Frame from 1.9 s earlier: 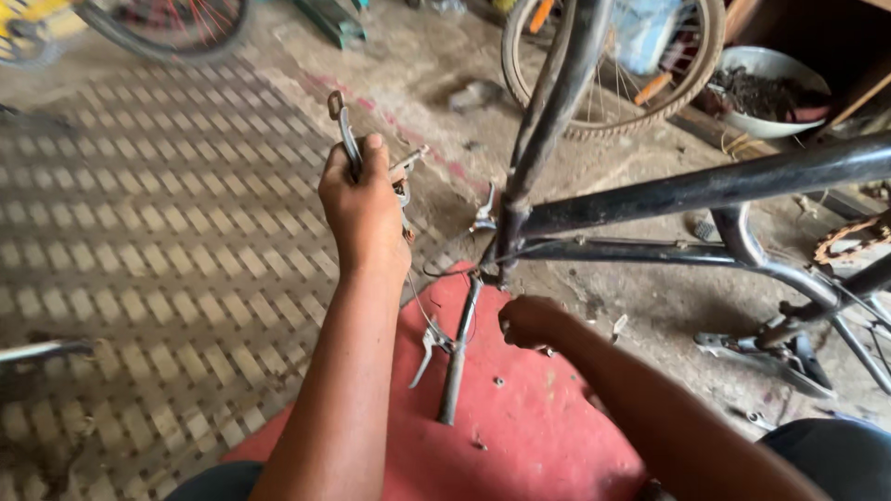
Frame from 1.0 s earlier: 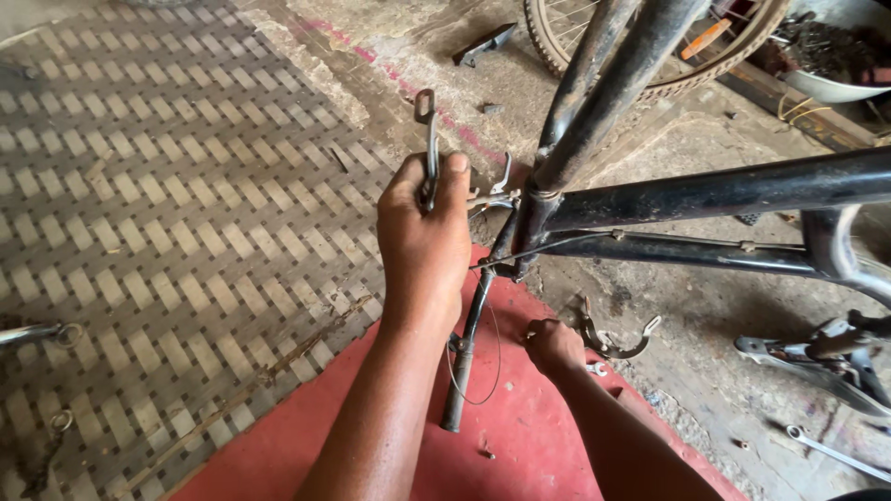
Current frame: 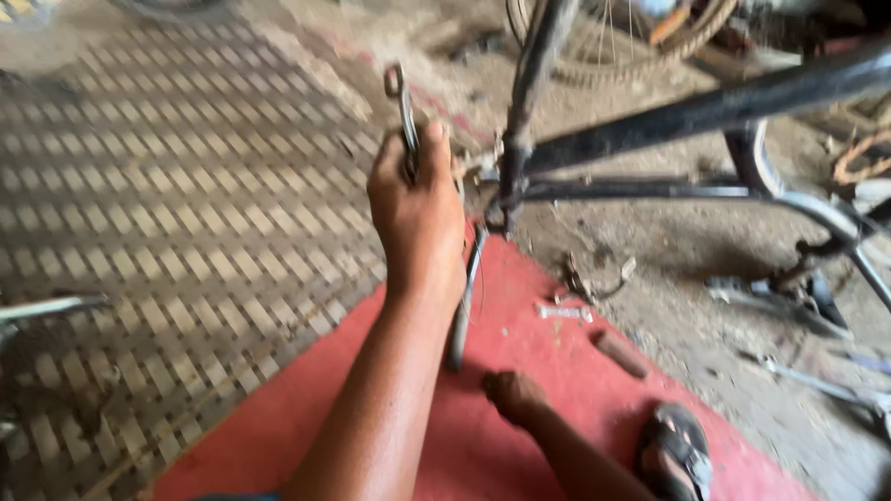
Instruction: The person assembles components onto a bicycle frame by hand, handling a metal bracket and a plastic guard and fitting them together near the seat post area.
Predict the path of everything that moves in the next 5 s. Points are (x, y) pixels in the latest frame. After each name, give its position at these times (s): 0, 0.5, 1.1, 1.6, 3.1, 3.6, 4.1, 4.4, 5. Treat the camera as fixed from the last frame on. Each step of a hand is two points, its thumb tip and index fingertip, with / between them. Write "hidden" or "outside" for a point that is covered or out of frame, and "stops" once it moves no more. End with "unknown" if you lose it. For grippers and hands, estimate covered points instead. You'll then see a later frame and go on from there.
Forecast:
metal brake caliper: (418, 146) (131, 10) (280, 101) (457, 78) (472, 89) (436, 83) (413, 85) (447, 89) (427, 96)
left hand: (432, 121)/(447, 148) outside outside/(224, 11) (431, 50)/(448, 30) (426, 64)/(466, 45) (376, 75)/(422, 51) (329, 89)/(366, 69) (374, 74)/(410, 42) (357, 44)/(396, 51)
right hand: (488, 388)/(489, 387) (544, 301)/(544, 307) outside (502, 60)/(495, 39) (504, 81)/(481, 31) (518, 91)/(492, 56) (490, 104)/(482, 87) (460, 131)/(447, 115) (582, 5)/outside

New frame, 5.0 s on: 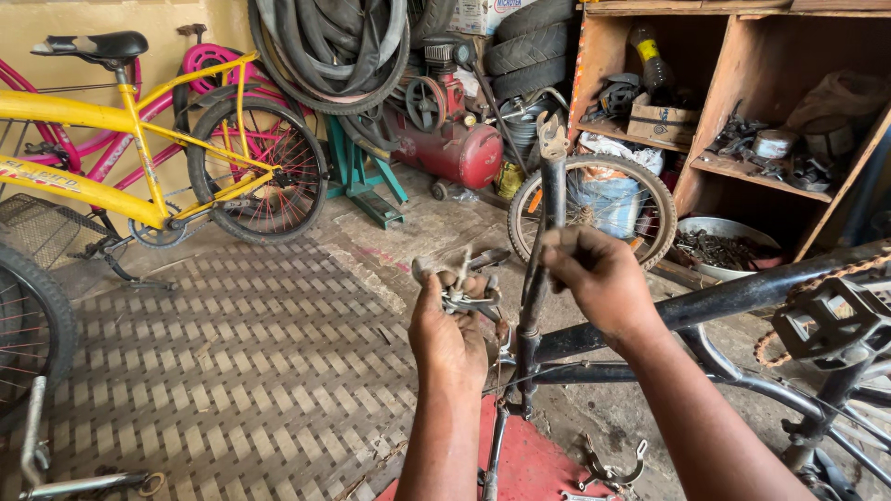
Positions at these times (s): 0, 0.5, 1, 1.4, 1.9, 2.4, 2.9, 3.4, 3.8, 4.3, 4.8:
metal brake caliper: (464, 298) (474, 291) (486, 299) (489, 301) (489, 297) (487, 300) (487, 302) (484, 302) (481, 301) (475, 292) (479, 290)
left hand: (427, 273)/(447, 276) (427, 277)/(464, 260) (451, 275)/(478, 262) (467, 276)/(494, 263) (463, 272)/(491, 265) (461, 274)/(488, 273) (463, 274)/(489, 274) (451, 275)/(474, 271) (460, 274)/(484, 269) (480, 266)/(486, 270) (505, 273)/(491, 271)
right hand: (542, 258)/(537, 251) (516, 263)/(507, 257) (521, 274)/(507, 267) (514, 304)/(505, 293) (526, 279)/(518, 282) (523, 281)/(517, 274) (520, 276)/(514, 271) (514, 273)/(507, 273) (511, 286)/(512, 277) (537, 258)/(533, 253) (536, 262)/(538, 249)

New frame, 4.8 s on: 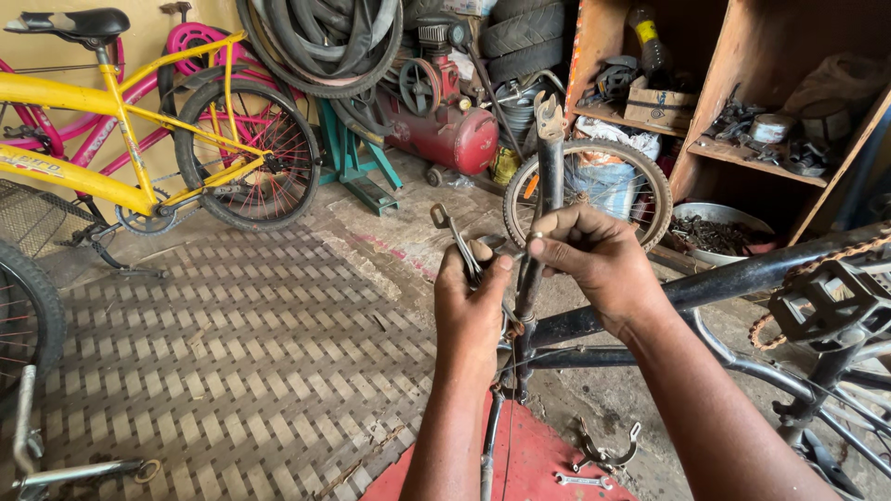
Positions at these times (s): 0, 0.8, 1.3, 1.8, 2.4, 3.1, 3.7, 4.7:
metal brake caliper: (479, 274) (486, 272) (498, 266) (466, 256) (476, 220) (444, 277) (452, 278) (484, 256)
small silver spanner: (583, 482) (583, 482) (583, 482) (583, 482) (583, 482) (583, 482) (575, 474) (507, 268)
left hand: (505, 257)/(491, 255) (517, 264)/(500, 262) (525, 262)/(508, 253) (457, 244)/(448, 231) (434, 242)/(434, 237) (456, 273)/(456, 274) (458, 291)/(464, 297) (468, 247)/(494, 254)
right hand: (536, 246)/(539, 233) (536, 241)/(549, 259) (534, 232)/(537, 234) (506, 263)/(497, 268) (492, 268)/(496, 256) (507, 323)/(509, 337) (585, 488)/(576, 465) (518, 266)/(494, 245)

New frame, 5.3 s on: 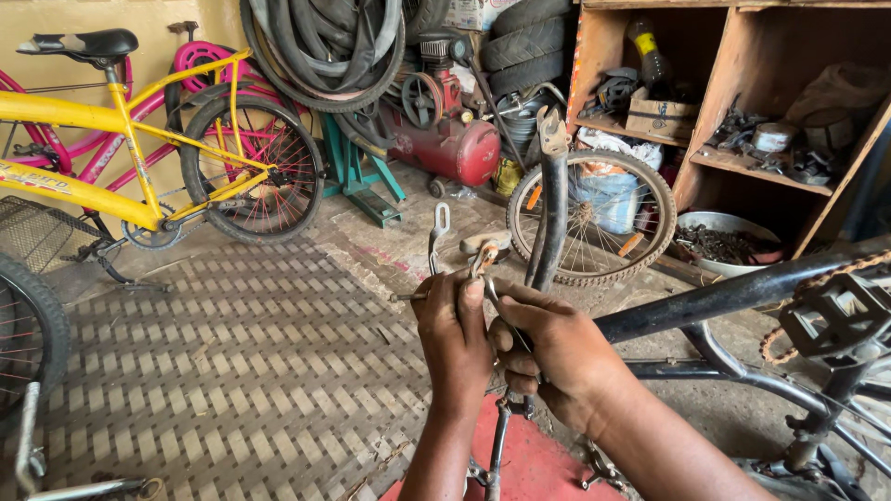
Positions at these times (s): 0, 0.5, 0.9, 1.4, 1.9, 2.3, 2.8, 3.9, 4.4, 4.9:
metal brake caliper: (465, 276) (463, 277) (494, 291) (498, 279) (495, 281) (497, 282) (442, 287) (400, 277) (471, 281) (499, 277)
small silver spanner: (510, 317) (474, 311) (522, 290) (550, 299) (546, 310) (546, 316) (506, 346) hidden (536, 302) (527, 295)
left hand: (472, 282)/(478, 286) (448, 278)/(481, 304) (475, 275)/(501, 301) (489, 279)/(504, 299) (486, 284)/(494, 309) (484, 284)/(494, 306) (414, 283)/(450, 276) (362, 275)/(393, 261) (454, 282)/(463, 267) (489, 282)/(500, 274)
right hand: (505, 303)/(492, 305) (487, 330)/(480, 282) (538, 299)/(532, 284) (514, 293)/(524, 320) (510, 302)/(517, 310) (505, 304)/(514, 302) (479, 346)/(477, 344) (683, 164)/(670, 150) (524, 298)/(521, 277) (510, 292)/(511, 283)

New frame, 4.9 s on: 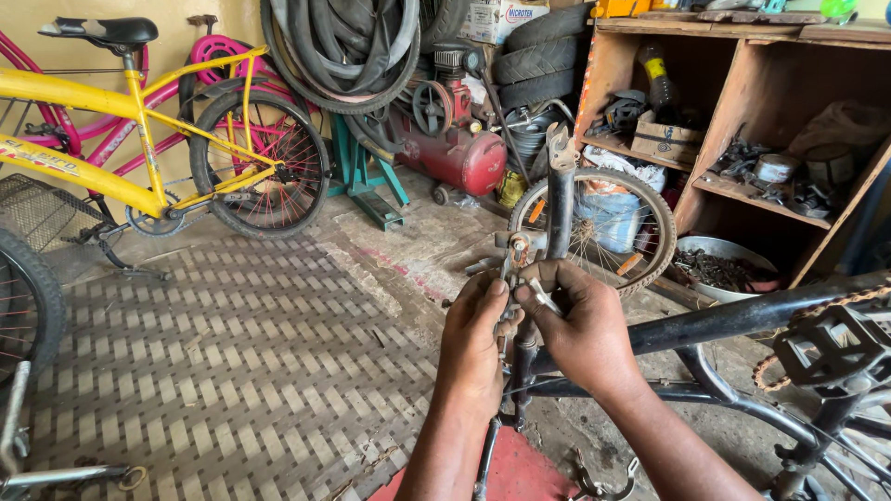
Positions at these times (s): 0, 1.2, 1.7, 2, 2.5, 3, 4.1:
metal brake caliper: (510, 281) (523, 279) (529, 280) (527, 275) (548, 292) (526, 330) (500, 319)
small silver spanner: (544, 298) (549, 298) (554, 297) (554, 302) (608, 266) (551, 281) (511, 283)
left hand: (499, 285)/(510, 279) (508, 290)/(523, 284) (517, 290)/(533, 286) (516, 288)/(531, 286) (534, 301)/(538, 305) (501, 282)/(536, 290) (481, 280)/(488, 249)
right hand: (520, 297)/(521, 288) (533, 286)/(536, 290) (536, 286)/(545, 292) (535, 289)/(538, 299) (570, 264)/(556, 258) (526, 284)/(522, 275) (519, 291)/(516, 285)

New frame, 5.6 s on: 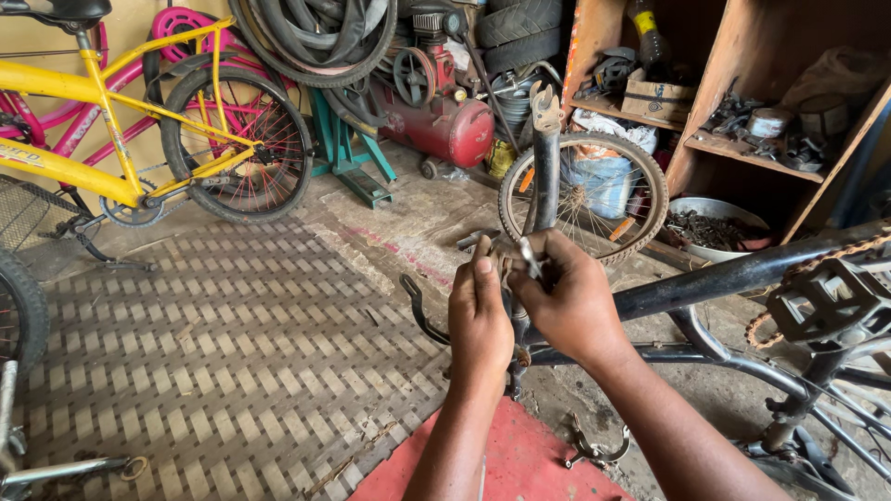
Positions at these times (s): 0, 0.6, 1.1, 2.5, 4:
small silver spanner: (529, 257) (545, 253) (538, 250) (568, 259) (587, 258)
left hand: (485, 259)/(488, 237) (488, 261)/(490, 238) (489, 261)/(489, 239) (485, 257)/(496, 241) (506, 264)/(523, 267)
right hand: (516, 265)/(521, 268) (513, 264)/(516, 270) (514, 259)/(517, 278) (518, 267)/(514, 272) (545, 257)/(540, 236)

